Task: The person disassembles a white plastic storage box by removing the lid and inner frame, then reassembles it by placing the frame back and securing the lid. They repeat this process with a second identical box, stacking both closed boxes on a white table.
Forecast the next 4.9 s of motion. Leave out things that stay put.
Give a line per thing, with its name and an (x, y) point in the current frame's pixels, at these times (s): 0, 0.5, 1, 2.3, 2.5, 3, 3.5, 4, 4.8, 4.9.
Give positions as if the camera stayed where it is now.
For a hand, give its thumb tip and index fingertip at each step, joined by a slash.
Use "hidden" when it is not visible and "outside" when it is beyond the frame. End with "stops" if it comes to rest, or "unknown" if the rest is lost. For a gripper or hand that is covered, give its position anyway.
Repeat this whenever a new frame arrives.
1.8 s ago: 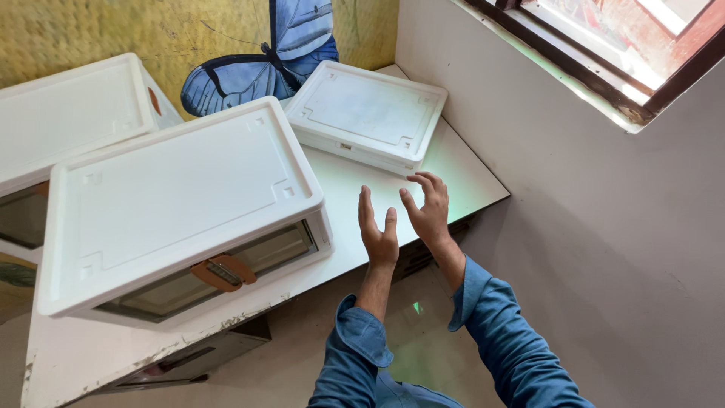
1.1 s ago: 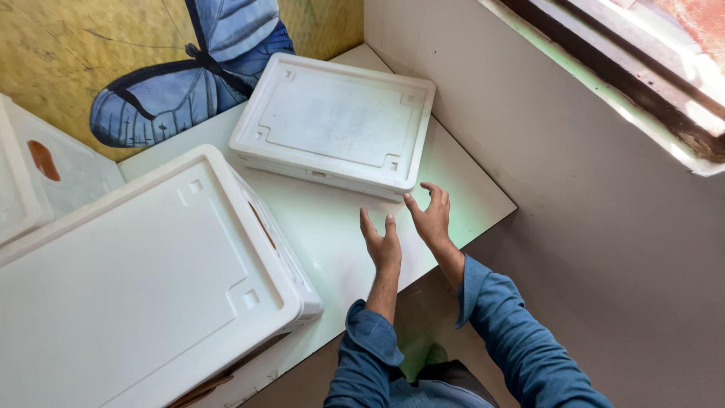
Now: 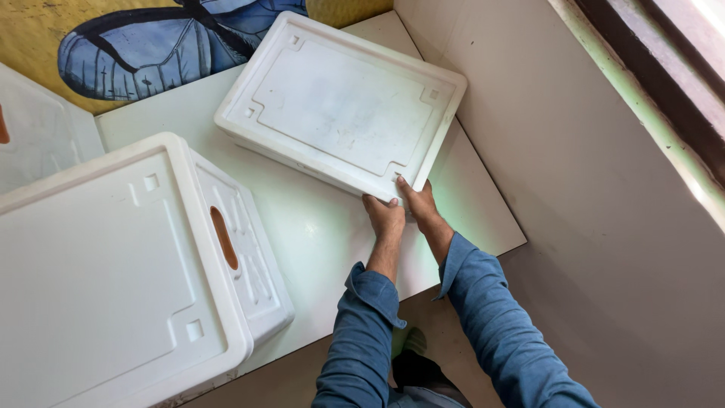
flat folded white storage box: (341, 107) (354, 111) (365, 131) (379, 101) (375, 85) (374, 76) (372, 82) (371, 73) stops
left hand: (394, 201)/(371, 189) (396, 214)/(372, 199) (387, 232)/(372, 224) (356, 184)/(339, 172) (344, 164)/(330, 155) (344, 152)/(327, 145) (339, 162)/(325, 160) (315, 179)/(303, 174) (261, 346)/(256, 295) (250, 378)/(247, 318)
right hand: (399, 178)/(411, 177) (403, 190)/(415, 192) (402, 217)/(421, 221) (398, 174)/(418, 185) (388, 160)/(410, 175) (390, 150)/(411, 163) (385, 151)/(407, 170) (373, 161)/(379, 173) (368, 240)/(350, 228) (362, 256)/(340, 240)

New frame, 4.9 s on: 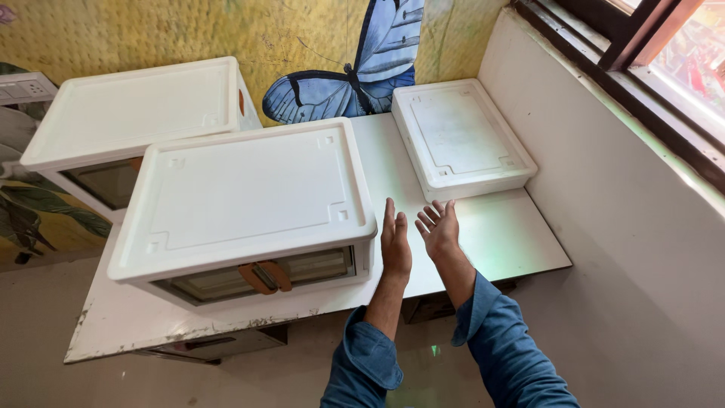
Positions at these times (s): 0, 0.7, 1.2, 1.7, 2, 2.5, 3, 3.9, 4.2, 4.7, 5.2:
white plastic box lid: (247, 195) (247, 195) (247, 195) (247, 195) (247, 195) (258, 185) (240, 185) (259, 177) (265, 174) (272, 175) (272, 178)
left hand: (399, 213)/(389, 200) (328, 238)/(317, 216) (302, 250)/(300, 230) (293, 249)/(297, 230) (295, 247)/(300, 229) (298, 242)/(302, 228) (285, 239)/(283, 220) (252, 241)/(240, 242) (211, 243)/(199, 243) (223, 227)/(203, 239) (224, 221)/(213, 221)
right hand: (454, 203)/(434, 202) (371, 222)/(368, 216) (314, 231)/(323, 227) (307, 241)/(322, 228) (307, 244)/(324, 226) (303, 242)/(323, 223) (295, 234)/(314, 213) (275, 247)/(278, 228) (238, 251)/(241, 228) (235, 246)/(238, 229) (232, 239)/(231, 222)

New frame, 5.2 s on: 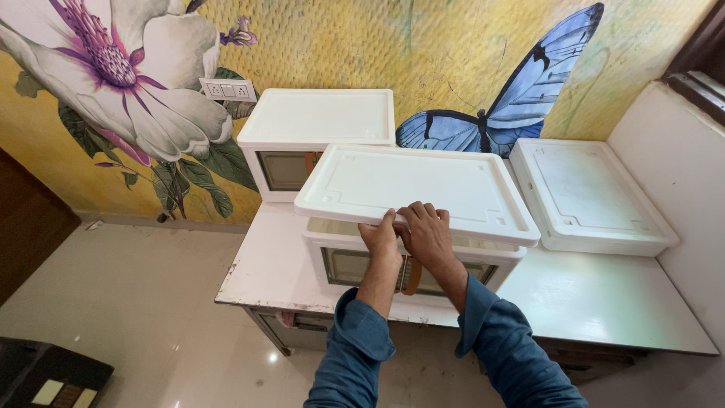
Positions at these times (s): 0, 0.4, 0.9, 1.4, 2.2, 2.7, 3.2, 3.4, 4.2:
white plastic box lid: (415, 190) (413, 183) (401, 184) (416, 191) (415, 187) (411, 185) (414, 192) stops
left hand: (392, 210)/(378, 209) (387, 204)/(381, 201) (370, 199)/(367, 198) (311, 191)/(312, 193) (323, 178)/(318, 183) (324, 146)/(312, 165) (330, 156)/(321, 156) (328, 154)/(321, 152) (327, 172)/(323, 157)
right hand: (399, 225)/(401, 211) (394, 217)/(396, 204) (379, 213)/(384, 201) (331, 220)/(341, 202) (319, 175)/(330, 171) (338, 146)/(348, 134) (344, 143)/(349, 137) (345, 136)/(349, 131) (341, 140)/(348, 131)

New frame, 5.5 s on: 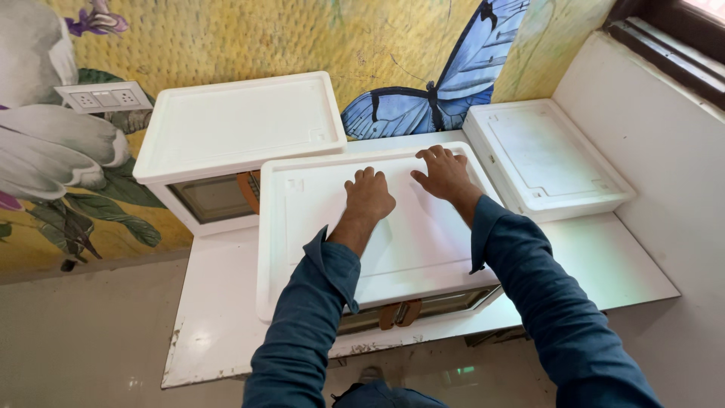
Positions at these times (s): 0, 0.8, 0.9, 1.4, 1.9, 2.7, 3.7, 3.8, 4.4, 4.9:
white plastic box lid: (385, 227) (378, 255) (379, 256) (381, 250) (380, 240) (392, 243) (415, 246) (419, 247) (435, 261) (441, 276)
white storage box with brown door handles: (391, 286) (391, 286) (391, 286) (391, 286) (391, 286) (398, 305) (416, 322) (418, 325) (425, 340) (425, 353)
left hand: (383, 197)/(380, 185) (436, 171)/(429, 161) (439, 170)/(431, 165) (444, 159)/(437, 153) (441, 147)/(434, 143) (478, 211)/(473, 193) (562, 342)/(560, 321) (567, 345)/(562, 321) (572, 352)/(573, 333) (544, 359)/(499, 342)
right hand: (413, 175)/(419, 157) (467, 164)/(475, 148) (470, 163)/(477, 150) (477, 152)/(484, 140) (478, 150)/(490, 153) (504, 192)/(499, 191) (540, 245)/(543, 223) (546, 245)/(546, 224) (552, 281)/(541, 269) (557, 308)/(541, 286)

